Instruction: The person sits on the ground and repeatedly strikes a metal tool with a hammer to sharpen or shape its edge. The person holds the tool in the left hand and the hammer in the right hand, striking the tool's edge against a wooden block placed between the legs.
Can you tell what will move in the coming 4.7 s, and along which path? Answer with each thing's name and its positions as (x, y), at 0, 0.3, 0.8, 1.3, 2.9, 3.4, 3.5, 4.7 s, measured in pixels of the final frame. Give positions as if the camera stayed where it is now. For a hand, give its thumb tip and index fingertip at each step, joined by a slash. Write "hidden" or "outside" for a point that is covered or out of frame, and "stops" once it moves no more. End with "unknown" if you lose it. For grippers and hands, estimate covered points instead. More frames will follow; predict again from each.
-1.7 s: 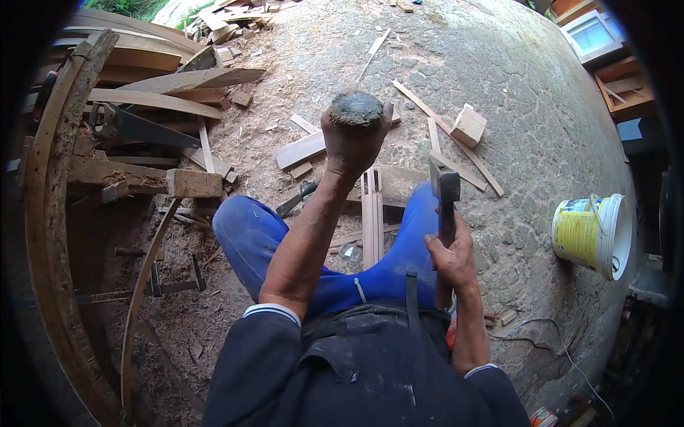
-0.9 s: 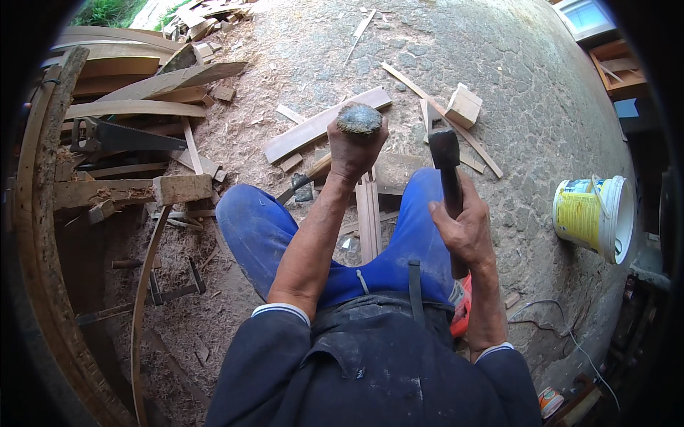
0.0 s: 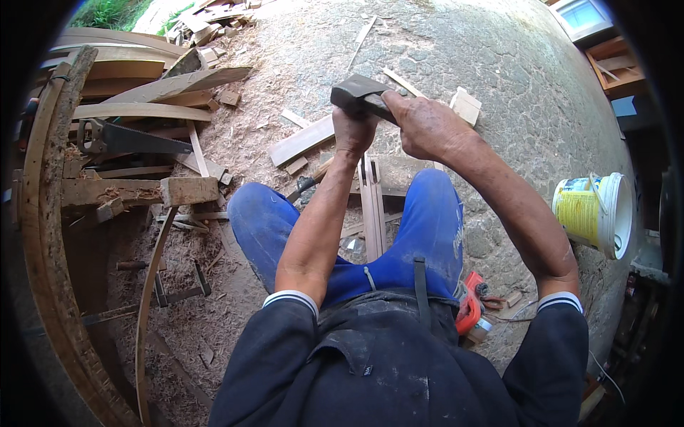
hatchet with wooden handle: (374, 101) (527, 79) (393, 33) (423, 142) (434, 172) (397, 95) (393, 83) (385, 113)
chisel with mushroomed wooden handle: (356, 120) (352, 103) (354, 104) (359, 144) (346, 99) (356, 119) stops
left hand: (378, 110)/(374, 106) (371, 97)/(369, 107) (377, 102)/(374, 108) (382, 125)/(368, 125) (367, 87)/(365, 101) (380, 118)/(373, 116) (379, 119)/(373, 115) (378, 98)/(373, 96)
right hand: (408, 107)/(395, 80) outside (425, 85)/(412, 42) (433, 172)/(434, 142) (440, 199)/(445, 175) (422, 150)/(429, 107) (418, 143)/(423, 100) (418, 147)/(407, 114)

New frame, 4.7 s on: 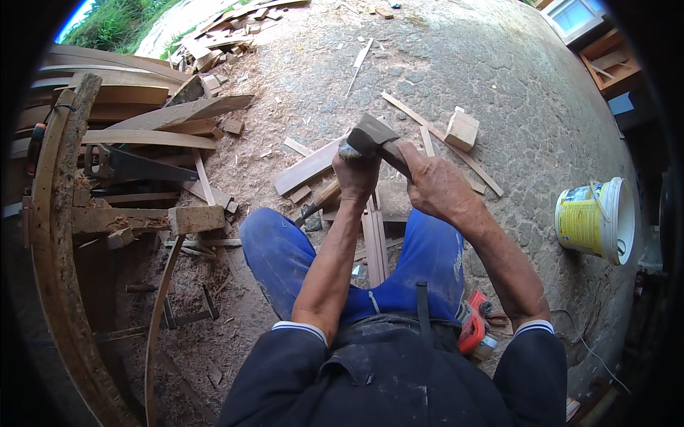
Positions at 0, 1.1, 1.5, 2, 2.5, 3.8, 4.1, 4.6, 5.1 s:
hatchet with wooden handle: (382, 144) (430, 209) (430, 210) (400, 178) (385, 179) (368, 129) (372, 136) (434, 221) (426, 212)
chisel with mushroomed wooden handle: (354, 155) (347, 156) (335, 164) (344, 173) (353, 182) (355, 162) (355, 161) (354, 145) (363, 123)
left hand: (375, 128)/(371, 126) (375, 147)/(363, 150) (364, 158)/(356, 163) (362, 164)/(358, 147) (380, 168)/(378, 157) (372, 133)/(368, 131) (376, 134)/(367, 129) (363, 119)/(359, 127) (389, 128)/(373, 113)
right hand: (415, 176)/(403, 144) (438, 236)/(442, 211) (436, 235)/(442, 210) (423, 218)/(434, 180) (416, 212)/(403, 175) (409, 187)/(403, 160) (414, 180)/(403, 157) (440, 247)/(444, 221) (436, 243)/(439, 215)

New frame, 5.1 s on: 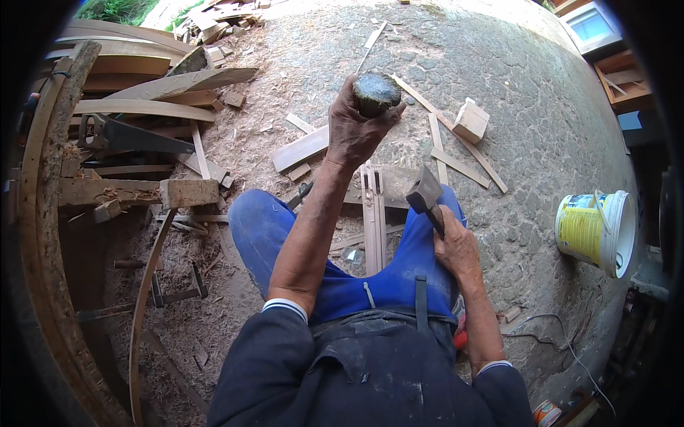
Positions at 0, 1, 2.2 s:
hatchet with wooden handle: (430, 201) (434, 196) (388, 177)
chisel with mushroomed wooden handle: (374, 100) (371, 150) (364, 189)
left hand: (402, 107)/(386, 91) (386, 155)/(381, 148) (394, 163)/(386, 151)
right hand: (438, 234)/(443, 205) (436, 224)/(443, 198) (420, 219)/(417, 188)

